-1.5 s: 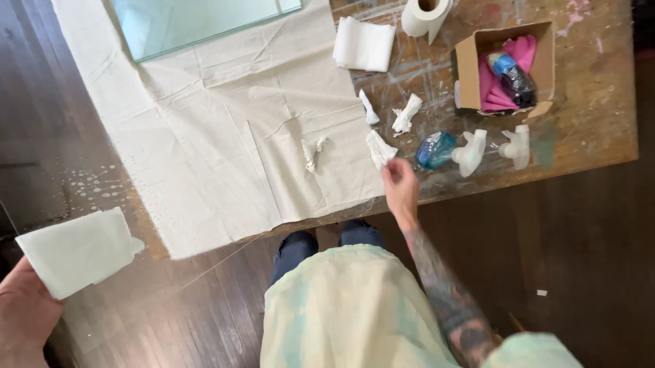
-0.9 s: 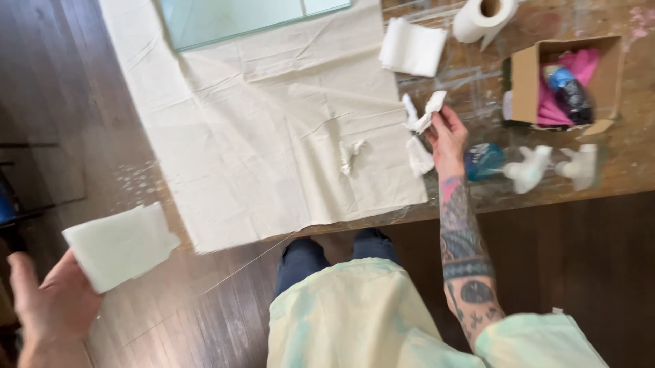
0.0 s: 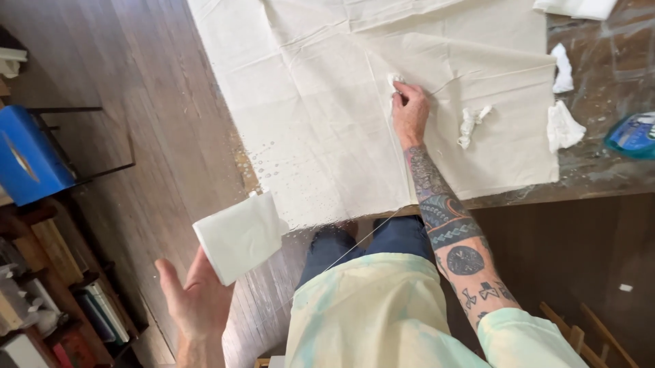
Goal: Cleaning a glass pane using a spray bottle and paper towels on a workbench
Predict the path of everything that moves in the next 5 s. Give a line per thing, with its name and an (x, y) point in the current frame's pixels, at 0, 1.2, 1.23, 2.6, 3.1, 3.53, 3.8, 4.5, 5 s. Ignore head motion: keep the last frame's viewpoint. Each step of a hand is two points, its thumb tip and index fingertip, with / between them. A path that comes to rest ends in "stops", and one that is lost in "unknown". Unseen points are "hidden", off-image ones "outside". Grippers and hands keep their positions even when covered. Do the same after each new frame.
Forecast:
folded paper towel with ragged edge: (239, 236) (234, 237) (233, 234) (237, 222) (236, 201) (234, 218) (237, 214) stops
crumpled paper towel: (396, 86) (393, 118) (394, 116) (398, 152) (182, 295) (404, 166) (328, 222) (412, 180) (325, 264)
left hand: (157, 264)/(226, 220) (142, 271)/(217, 215) (142, 270)/(216, 214) (212, 233)/(219, 210) (217, 229)/(223, 211) (207, 229)/(216, 205) (213, 226)/(223, 205) (206, 227)/(214, 204) (211, 224)/(219, 203)
right hand: (397, 95)/(394, 82) (397, 117)/(400, 103) (398, 117)/(400, 104) (395, 155)/(396, 144) (234, 270)/(226, 257) (404, 169)/(403, 159) (327, 221)/(326, 210) (414, 177)/(415, 167) (326, 257)/(323, 245)

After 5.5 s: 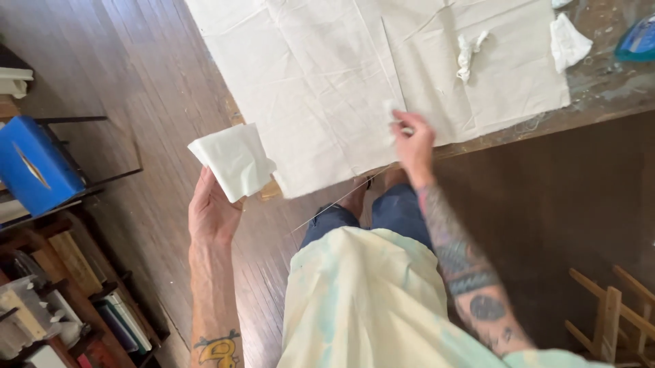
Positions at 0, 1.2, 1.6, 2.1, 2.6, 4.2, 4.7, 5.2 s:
folded paper towel with ragged edge: (232, 160) (235, 169) (234, 155) (236, 173) (238, 178) hidden hidden hidden
crumpled paper towel: (392, 114) (378, 96) (148, 178) (348, 71) (328, 51) (452, 5) stops
left hand: (209, 171)/(216, 152) (211, 178)/(218, 157) (216, 175)/(225, 153) (213, 181)/(222, 161) (212, 187)/(219, 166) unknown
right hand: (392, 126)/(393, 112) (377, 104)/(377, 90) (192, 215)/(166, 188) (351, 84)/(349, 67) (331, 57)/(332, 41) outside outside outside

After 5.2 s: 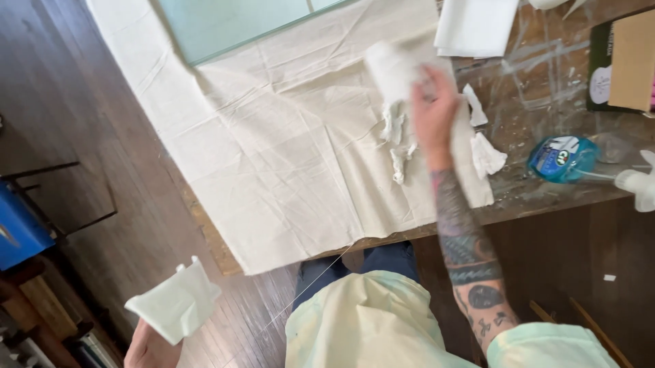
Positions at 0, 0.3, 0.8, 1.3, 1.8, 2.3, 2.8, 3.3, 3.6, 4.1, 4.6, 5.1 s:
clear glass pane: hidden (239, 248) (244, 246) (244, 244) (245, 241) (245, 242) (242, 244) (247, 236) (245, 240) (241, 247) (243, 242) (244, 237)
folded paper towel with ragged edge: hidden (184, 302) (190, 300) (190, 299) (197, 297) (200, 289) (196, 293) (191, 295) (195, 289) (190, 297) (191, 292) (194, 286)
neatly folded white paper towel: (393, 70) (345, 113) (338, 118) (325, 140) (330, 137) outside (328, 154) (70, 274) (337, 147) outside (312, 166) (223, 227)
right hand: (417, 85)/(413, 71) (352, 129)/(348, 121) (354, 121)/(352, 111) (341, 149)/(333, 135) (339, 144)/(337, 133) (55, 307)/(18, 298) (333, 160)/(333, 145) (112, 282)/(98, 266) (346, 157)/(340, 143) (18, 353)/outside (315, 175)/(315, 160) (239, 243)/(251, 217)

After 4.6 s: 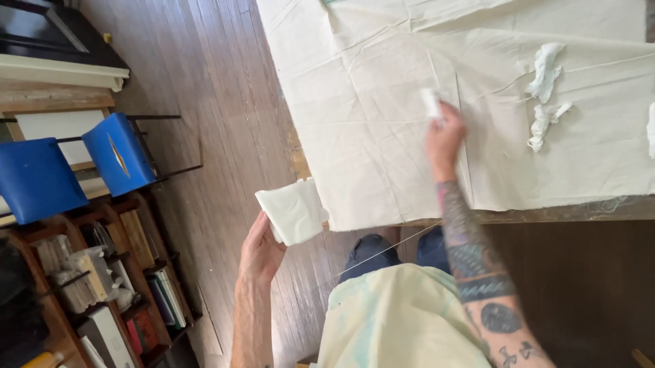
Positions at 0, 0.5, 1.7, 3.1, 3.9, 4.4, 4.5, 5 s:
neatly folded white paper towel: (432, 105) (339, 146) (331, 178) (452, 137) (470, 152) (244, 233) (387, 171) (356, 199)
right hand: (429, 119)/(434, 101) (351, 167)/(367, 144) (339, 176)/(334, 163) (448, 148)/(447, 134) (469, 162)/(467, 149) (289, 249)/(276, 236) (395, 193)/(389, 175) (363, 215)/(360, 202)

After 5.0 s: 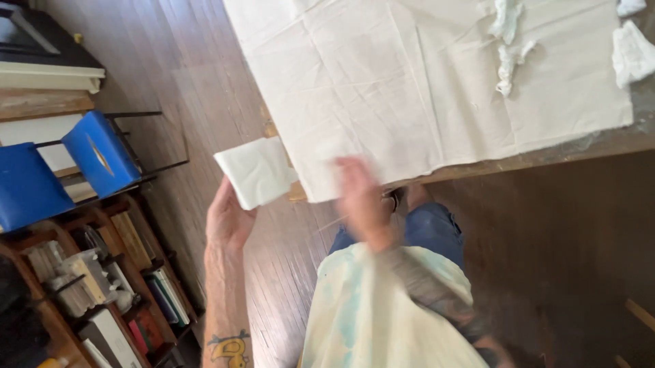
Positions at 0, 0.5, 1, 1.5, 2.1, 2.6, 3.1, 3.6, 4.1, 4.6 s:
neatly folded white paper towel: (331, 160) (445, 134) (189, 262) (442, 147) (342, 190) (201, 300) (328, 224) (336, 224) (328, 216) (318, 211)
left hand: (228, 176)/(238, 159) (224, 175)/(236, 160) (229, 179)/(236, 162) (225, 179)/(234, 164) (225, 179)/(237, 165) (227, 179)/(238, 164) (186, 186)/(234, 170) (175, 189)/(238, 171) stops
right hand: (340, 177)/(335, 163) (444, 143)/(441, 128) (229, 264)/(210, 260) (444, 160)/(438, 145) (393, 202)/(353, 191) (239, 295)/(221, 294) (331, 234)/(336, 205) (346, 226)/(342, 210) (343, 211)/(341, 205) (322, 212)/(322, 200)

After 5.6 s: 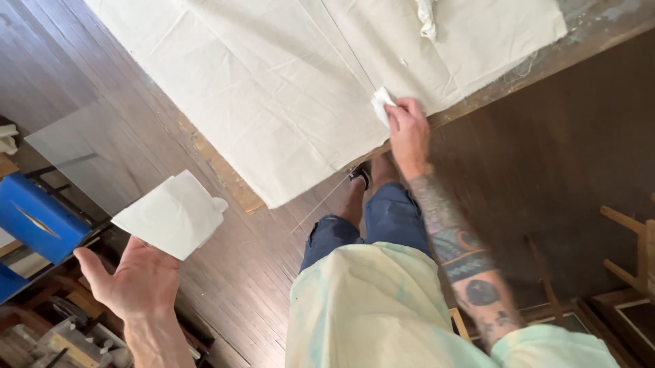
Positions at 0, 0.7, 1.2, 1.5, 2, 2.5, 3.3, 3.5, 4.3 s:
clear glass pane: (230, 148) (222, 152) (215, 152) (219, 152) (221, 162) (213, 177) (232, 165) stops
folded paper towel with ragged edge: (172, 216) (174, 219) (165, 218) (168, 221) (168, 214) (165, 222) (171, 234) (157, 243) (148, 253)
neatly folded white paper towel: (384, 106) (375, 95) (374, 92) (397, 118) (205, 296) (247, 221) (441, 185) (478, 87) (486, 32)
left hand: (76, 259)/(156, 208) (78, 252)/(165, 212) (65, 254)/(161, 206) (67, 269)/(157, 213) (72, 255)/(155, 205) (77, 251)/(155, 207) (141, 250)/(139, 225) (132, 249)/(129, 234) (129, 242)/(120, 235)
right hand: (380, 118)/(379, 114) (368, 89)/(370, 76) (370, 98)/(372, 88) (406, 128)/(398, 118) (243, 295)/(246, 288) (260, 255)/(248, 253) (445, 193)/(435, 182) (488, 90)/(482, 77) (539, 62)/(539, 49)

